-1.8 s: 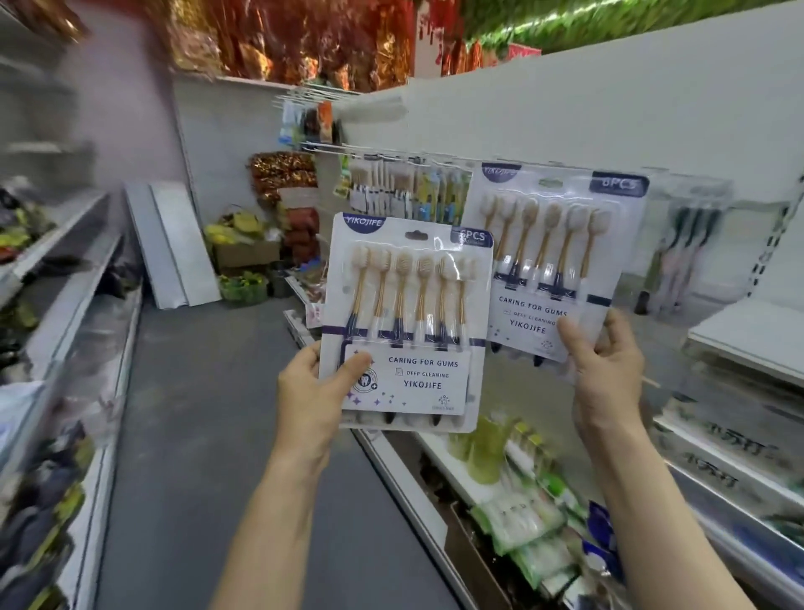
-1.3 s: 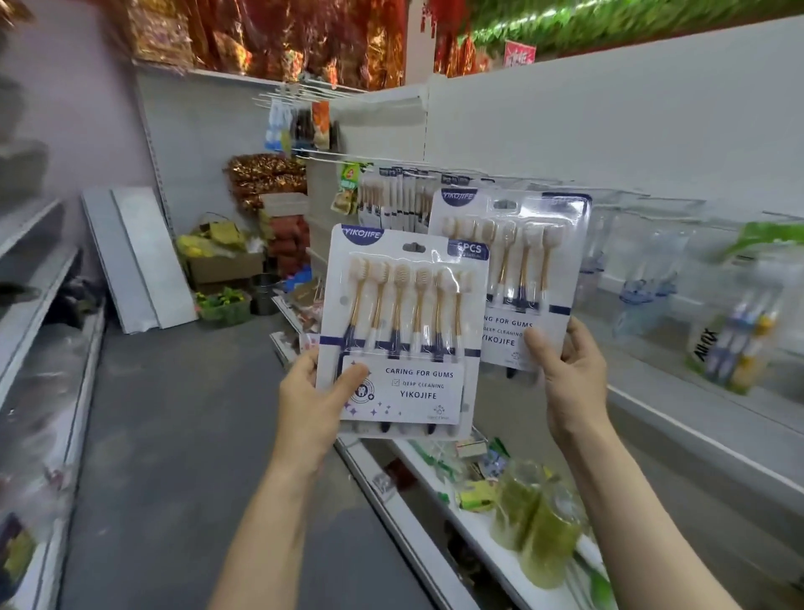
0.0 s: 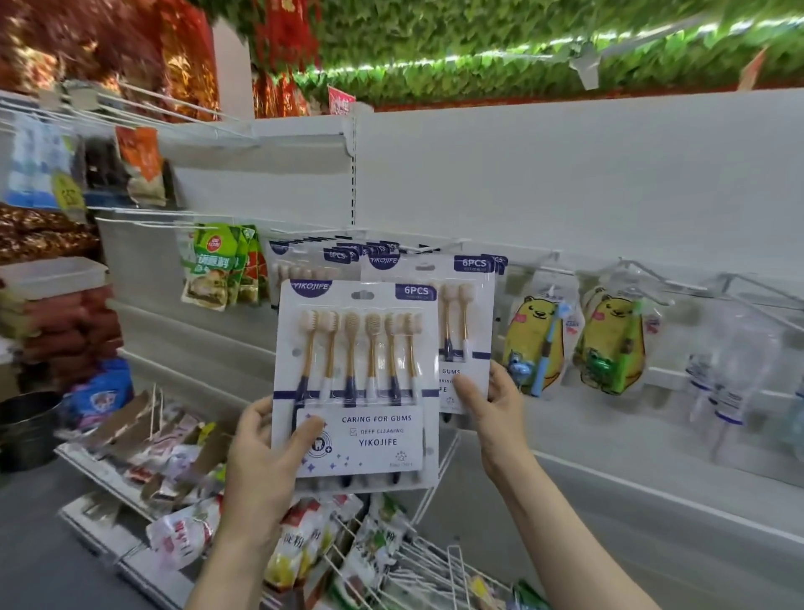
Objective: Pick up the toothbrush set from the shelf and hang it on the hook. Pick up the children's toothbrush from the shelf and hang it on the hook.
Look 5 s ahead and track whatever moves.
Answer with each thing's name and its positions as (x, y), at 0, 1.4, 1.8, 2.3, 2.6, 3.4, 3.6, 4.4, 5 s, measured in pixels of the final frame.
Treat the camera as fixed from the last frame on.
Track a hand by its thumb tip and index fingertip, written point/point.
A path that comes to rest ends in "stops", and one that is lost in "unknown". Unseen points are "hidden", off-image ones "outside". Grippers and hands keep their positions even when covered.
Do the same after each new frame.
six-piece toothbrush set: (358, 384) (409, 342) (420, 327) (429, 322) (424, 317) hidden hidden hidden hidden
six-piece toothbrush set: (433, 330) (425, 252) hidden hidden hidden hidden hidden hidden hidden
left hand: (322, 418)/(297, 399) (373, 362)/(362, 344) (389, 353)/(377, 338) (394, 380)/(378, 369) (470, 468)/(455, 441) unknown
right hand: (455, 379)/(464, 363) (460, 300)/(473, 298) (461, 302)/(478, 301) (469, 348)/(487, 346) (538, 456)/(558, 446) unknown

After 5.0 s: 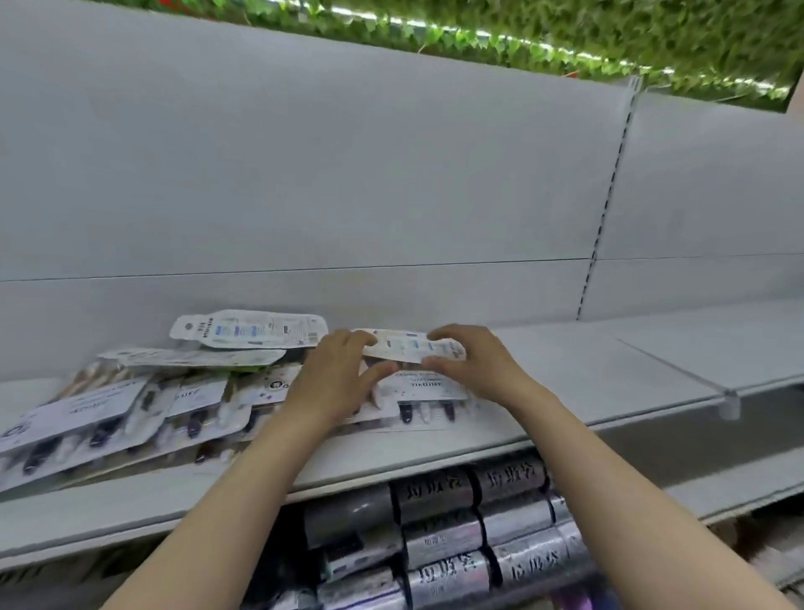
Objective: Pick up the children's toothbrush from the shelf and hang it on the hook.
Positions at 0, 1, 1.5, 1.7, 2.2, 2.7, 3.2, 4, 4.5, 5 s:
blue children's toothbrush in yellow bear pack: (404, 345) (393, 294) (370, 343) (374, 281) (115, 300) (75, 325) (92, 328) hidden hidden hidden
green children's toothbrush in yellow bear pack: (195, 357) (195, 357) (195, 357) (195, 357) (232, 361) (233, 282) (237, 330) outside hidden hidden
left hand: (394, 360)/(375, 338) (365, 324)/(349, 293) (346, 282)/(303, 250) (313, 298)/(278, 276) (148, 354)/(119, 338) (107, 371)/(85, 363) (114, 387)/(116, 372) unknown
right hand: (421, 362)/(429, 340) (447, 268)/(461, 258) (406, 345)/(400, 330) (392, 309)/(392, 303) (217, 354)/(233, 328) (265, 292)/(255, 301) (239, 354)/(242, 340) unknown

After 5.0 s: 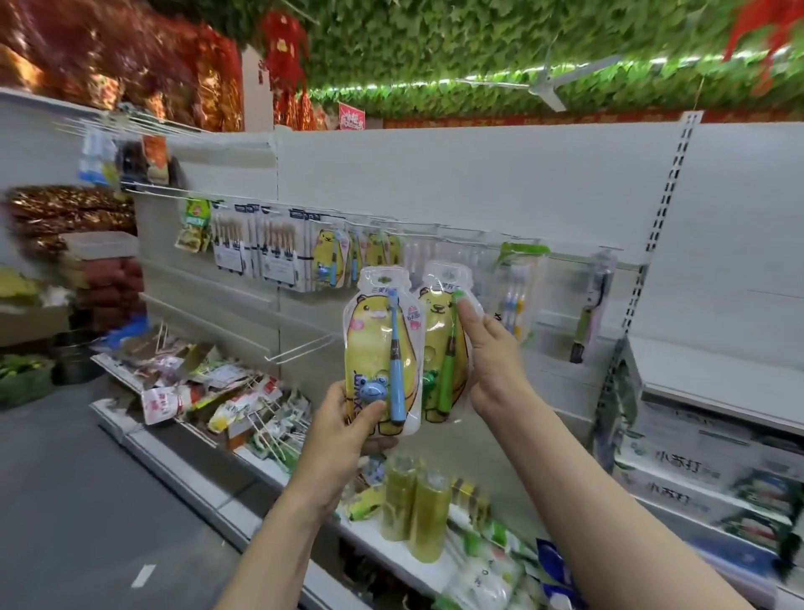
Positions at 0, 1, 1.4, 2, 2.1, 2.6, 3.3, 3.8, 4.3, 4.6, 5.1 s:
blue children's toothbrush in yellow bear pack: (382, 353) (302, 260) (305, 255) (310, 258) (308, 256) (301, 251) (308, 253) (321, 251) (321, 253) (321, 253) hidden
green children's toothbrush in yellow bear pack: (445, 345) (340, 259) (349, 258) (361, 239) (361, 239) (361, 239) (361, 239) (361, 239) (361, 239) (361, 239) hidden
left hand: (380, 405)/(377, 389) (294, 287)/(297, 278) (295, 283)/(299, 274) (302, 282)/(306, 275) (302, 282)/(306, 274) (300, 270)/(303, 268) (305, 273)/(309, 270) (319, 274)/(323, 272) (339, 320)/(338, 319) (400, 323)/(410, 303) (594, 370)/(606, 332)
right hand: (454, 304)/(449, 315) (346, 238)/(350, 245) (356, 236)/(361, 245) (326, 231)/(335, 235) (317, 230)/(328, 236) (308, 226)/(319, 229) (314, 231)/(325, 235) (323, 234)/(334, 237) (354, 289)/(368, 286) (449, 323)/(468, 310) (695, 388)/(735, 360)

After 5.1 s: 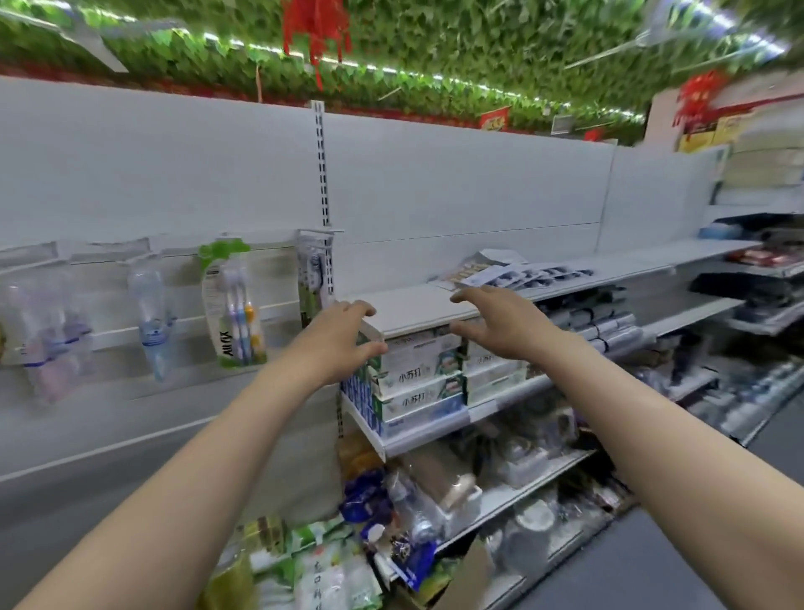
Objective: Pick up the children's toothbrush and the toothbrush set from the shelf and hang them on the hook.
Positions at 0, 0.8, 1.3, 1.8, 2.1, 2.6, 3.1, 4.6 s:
green children's toothbrush in yellow bear pack: hidden (513, 246) (510, 254) (506, 252) (510, 230) (480, 227) (450, 254) (438, 365)
six-piece toothbrush set: hidden (489, 278) (489, 278) (489, 278) (489, 278) (489, 278) (488, 274) (477, 334)
left hand: (390, 345)/(374, 308) (514, 262)/(502, 253) (506, 251)/(496, 250) (512, 240)/(503, 242) (529, 223)/(519, 214) (494, 241)/(485, 238) (467, 262)/(458, 262) (478, 383)/(454, 381)
right hand: (449, 324)/(452, 294) (556, 257)/(560, 252) (529, 250)/(524, 246) (518, 258)/(509, 250) (522, 237)/(521, 235) (504, 229)/(498, 229) (488, 261)/(484, 252) (508, 348)/(501, 335)

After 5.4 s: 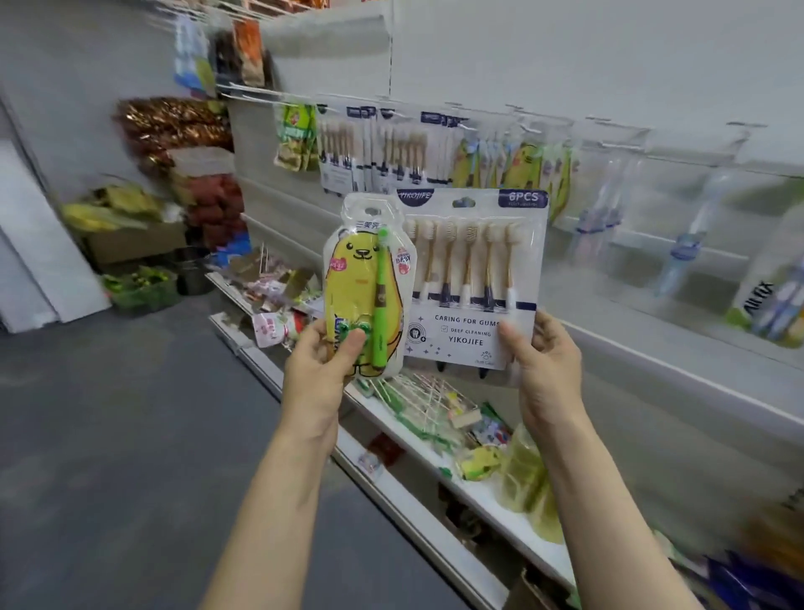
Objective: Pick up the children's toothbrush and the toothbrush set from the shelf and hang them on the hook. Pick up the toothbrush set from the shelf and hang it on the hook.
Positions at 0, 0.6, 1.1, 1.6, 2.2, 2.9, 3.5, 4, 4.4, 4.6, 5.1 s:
green children's toothbrush in yellow bear pack: (368, 289) (301, 178) (314, 165) (341, 167) (382, 184) (478, 206) (501, 187) (520, 182) (517, 184) (517, 184) hidden
six-piece toothbrush set: (471, 283) (372, 190) (377, 183) (412, 178) (409, 174) (409, 174) (409, 174) (409, 174) (409, 174) (409, 174) hidden
left hand: (366, 337)/(354, 318) (294, 201)/(295, 197) (302, 185)/(307, 181) (328, 187)/(333, 182) (369, 207)/(371, 200) (463, 228)/(467, 223) (485, 205)/(490, 201) (507, 215)/(508, 211) (527, 283)/(519, 281) (607, 339)/(610, 317) outside
right hand: (498, 326)/(510, 308) (381, 208)/(390, 198) (366, 196)/(380, 192) (400, 192)/(412, 186) (416, 171)/(427, 167) (498, 167)/(509, 172) (522, 139)/(536, 151) (530, 157)/(539, 152) (561, 245)/(582, 243) (706, 343)/(736, 329) unknown

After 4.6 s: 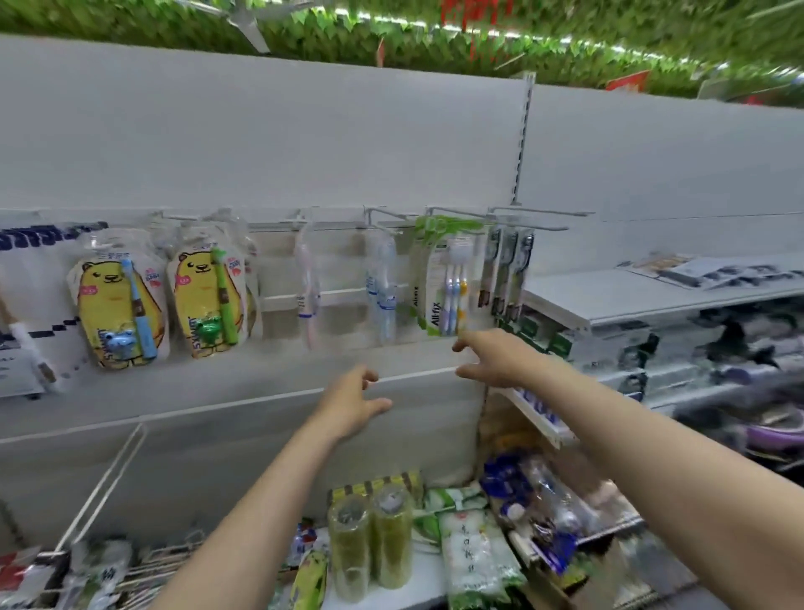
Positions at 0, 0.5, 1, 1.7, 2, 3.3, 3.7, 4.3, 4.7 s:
six-piece toothbrush set: hidden (705, 267) (705, 267) (693, 267) (682, 268) (683, 260) (691, 260) (682, 255) (682, 259)
left hand: (392, 405)/(376, 382) (686, 346)/(661, 306) (767, 302)/(748, 280) (719, 268)/(692, 265) (719, 266)/(700, 262) (704, 267)/(687, 262) (706, 267)/(696, 262) (701, 265)/(689, 254) (699, 268)/(684, 257)
right hand: (452, 370)/(453, 348) (753, 332)/(743, 295) outside (726, 258)/(716, 251) (711, 256)/(701, 239) (740, 260)/(739, 253) (742, 263)/(743, 252) (749, 259)/(755, 253) (769, 274)/(762, 269)

